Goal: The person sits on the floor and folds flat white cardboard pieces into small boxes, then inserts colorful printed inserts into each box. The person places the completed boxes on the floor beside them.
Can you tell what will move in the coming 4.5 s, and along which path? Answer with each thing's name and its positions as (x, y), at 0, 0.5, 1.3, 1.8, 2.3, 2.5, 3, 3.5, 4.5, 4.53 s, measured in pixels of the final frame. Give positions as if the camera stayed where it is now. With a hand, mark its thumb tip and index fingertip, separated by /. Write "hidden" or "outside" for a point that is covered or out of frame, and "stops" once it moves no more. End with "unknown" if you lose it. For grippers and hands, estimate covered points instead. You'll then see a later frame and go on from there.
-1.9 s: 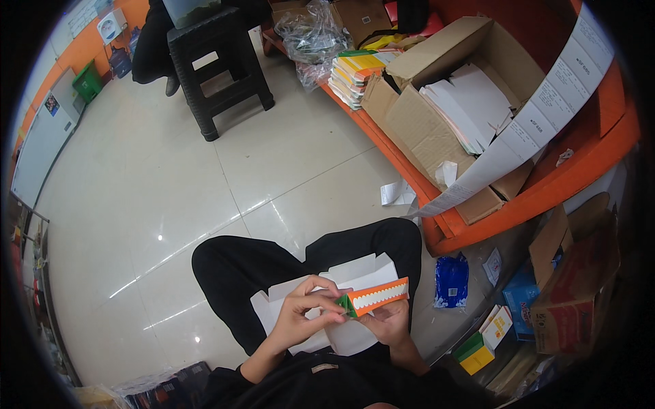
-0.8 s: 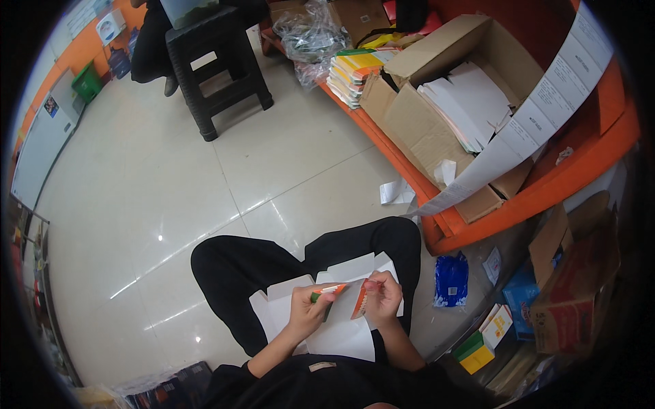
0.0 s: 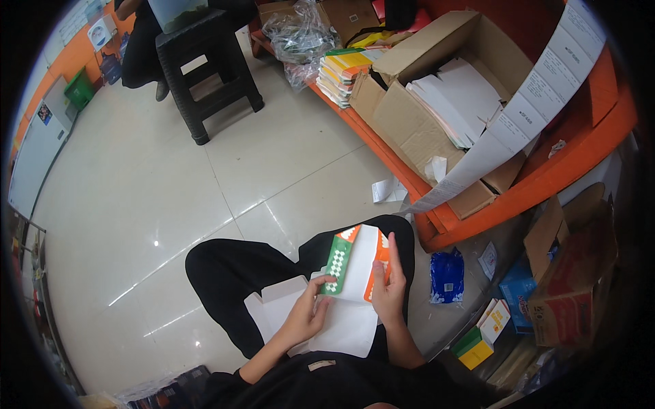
printed cardboard food box: (356, 272) (371, 293) (510, 345) (496, 322) (495, 328) (502, 329) (496, 334) (501, 335) (480, 346) (480, 346)
left hand: (334, 305)/(331, 279) (336, 302)/(351, 296) (330, 294)/(326, 263) (314, 301)/(312, 271) stops
right hand: (374, 264)/(393, 237) (394, 305)/(373, 279) (498, 331)/(518, 342) (474, 332)/(504, 338) (478, 337)/(501, 346) (485, 340)/(508, 348) (479, 343)/(501, 353) (487, 347)/(512, 354) (488, 365)/(477, 363) (488, 365)/(477, 363)

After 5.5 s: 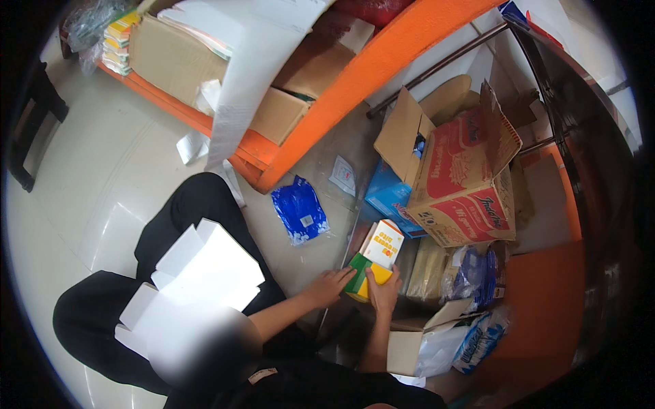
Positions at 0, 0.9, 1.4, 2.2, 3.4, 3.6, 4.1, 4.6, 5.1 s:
printed cardboard food box: (377, 260) (378, 254) (369, 246) (375, 272) stops
white cardboard box blank with printed outside: (192, 291) (192, 291) (192, 291) (196, 292) (91, 88) (75, 86) (54, 79) (140, 64) (161, 65)
left hand: (338, 298)/(355, 270) (334, 291)/(354, 267) (328, 299)/(337, 280) (191, 292)/(175, 256) (47, 166)/(57, 144) (45, 172)/(51, 162) (53, 173)/(56, 170) (90, 174)/(91, 162) (102, 175)/(106, 163)
right hand: (369, 270)/(396, 265) (370, 276)/(394, 266) (352, 263)/(370, 255) (317, 246)/(332, 233) (125, 127)/(135, 114) (86, 152)/(98, 125) (78, 168)/(72, 154) (108, 173)/(113, 173) (117, 170)/(120, 169)

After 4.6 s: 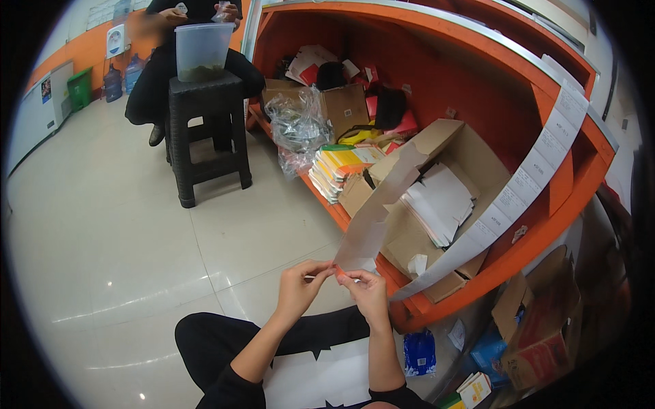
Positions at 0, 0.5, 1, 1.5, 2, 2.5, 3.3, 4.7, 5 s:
white cardboard box blank with printed outside: (374, 217) (384, 224) (407, 229) (380, 218) (383, 220) (366, 279) (377, 296) (395, 294) (401, 295)
left hand: (332, 271)/(333, 264) (336, 276)/(338, 270) (342, 279)/(342, 273) (311, 264)/(312, 259) (354, 298)/(351, 287) (363, 312)/(364, 316) (375, 347)/(374, 350) (373, 351)/(379, 345) (357, 317)/(347, 295)
right hand: (340, 277)/(341, 279) (344, 278)/(343, 278) (347, 279)/(345, 274) (381, 279)/(388, 272) (369, 278)/(374, 274) (377, 319)/(381, 316) (384, 351)/(387, 349) (374, 351)/(377, 344) (378, 351)/(381, 343)

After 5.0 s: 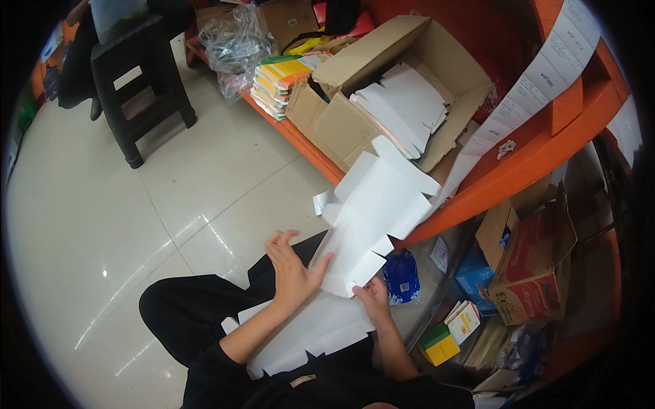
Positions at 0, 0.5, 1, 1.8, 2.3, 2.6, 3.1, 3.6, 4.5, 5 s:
white cardboard box blank with printed outside: (370, 217) (390, 240) (370, 248) (336, 233) (338, 235) (292, 214) (279, 198) (266, 222) (271, 234) (269, 201)
left hand: (319, 253)/(302, 228) (325, 278)/(362, 257) (314, 252)/(317, 243) (279, 223)/(283, 214) (286, 228)/(287, 216) (269, 220)/(266, 211) (261, 213)/(242, 214) (262, 212)/(265, 205) (294, 231)/(295, 224) (298, 233)/(290, 219)
right hand: (352, 287)/(355, 276) (385, 253)/(361, 258) (341, 251)/(344, 246) (338, 225)/(318, 206) (302, 238)/(305, 219) (293, 242)/(293, 225) (323, 232)/(328, 200) (305, 237)/(296, 224) (306, 227)/(310, 231) (307, 237)/(306, 235)

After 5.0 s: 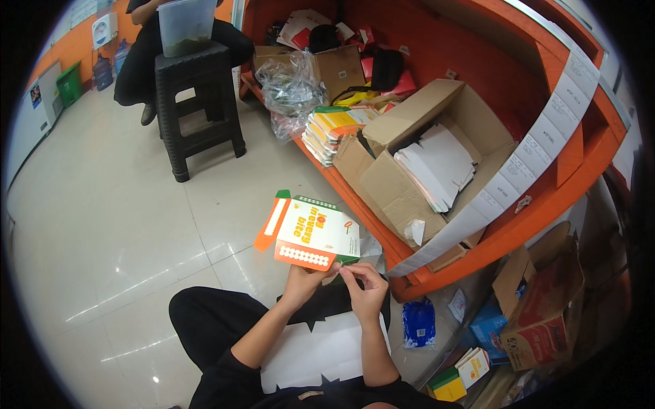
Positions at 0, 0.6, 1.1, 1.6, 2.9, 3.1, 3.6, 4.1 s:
white cardboard box blank with printed outside: (315, 235) (316, 275) (325, 266) (332, 239) (315, 263) (312, 269) (312, 273) (317, 275)
left hand: (337, 266)/(331, 253) (336, 302)/(336, 282) (325, 264)/(306, 243) (320, 256)/(311, 241) (334, 271)/(334, 266) (336, 275)/(334, 269) (337, 278)/(337, 271) (344, 288)/(349, 276)
right hand: (344, 270)/(344, 268) (349, 272)/(358, 269) (346, 276)/(354, 272) (349, 269)/(367, 262) (353, 271)/(364, 264) (350, 271)/(361, 266) (346, 276)/(352, 277) (350, 280)/(357, 277)

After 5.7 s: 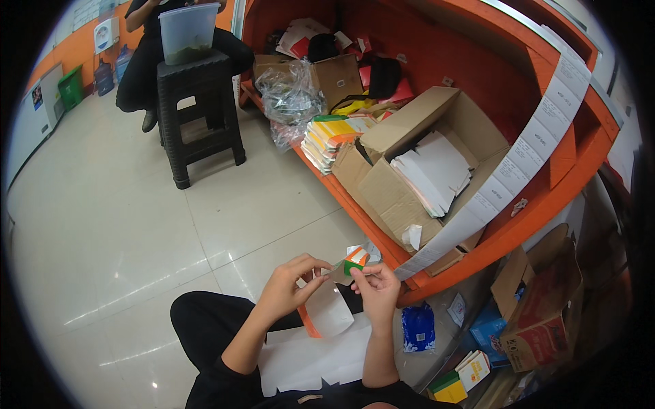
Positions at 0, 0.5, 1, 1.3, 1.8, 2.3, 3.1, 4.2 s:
white cardboard box blank with printed outside: (338, 286) (354, 274) (362, 276) (365, 294) (335, 300) (327, 308) (355, 292) (471, 364)
left hand: (326, 279)/(327, 269) (330, 272)/(333, 265) (331, 283)/(336, 273) (337, 306)/(340, 298) (346, 294)/(353, 269) (325, 264)/(334, 267) (347, 302)/(354, 270) (356, 302)/(363, 279)
right hand: (352, 271)/(360, 272) (342, 277)/(346, 273) (347, 282)/(350, 275) (351, 297)/(357, 282) (331, 294)/(329, 279) (366, 277)/(367, 269) (397, 258)/(395, 247) (475, 366)/(475, 352)

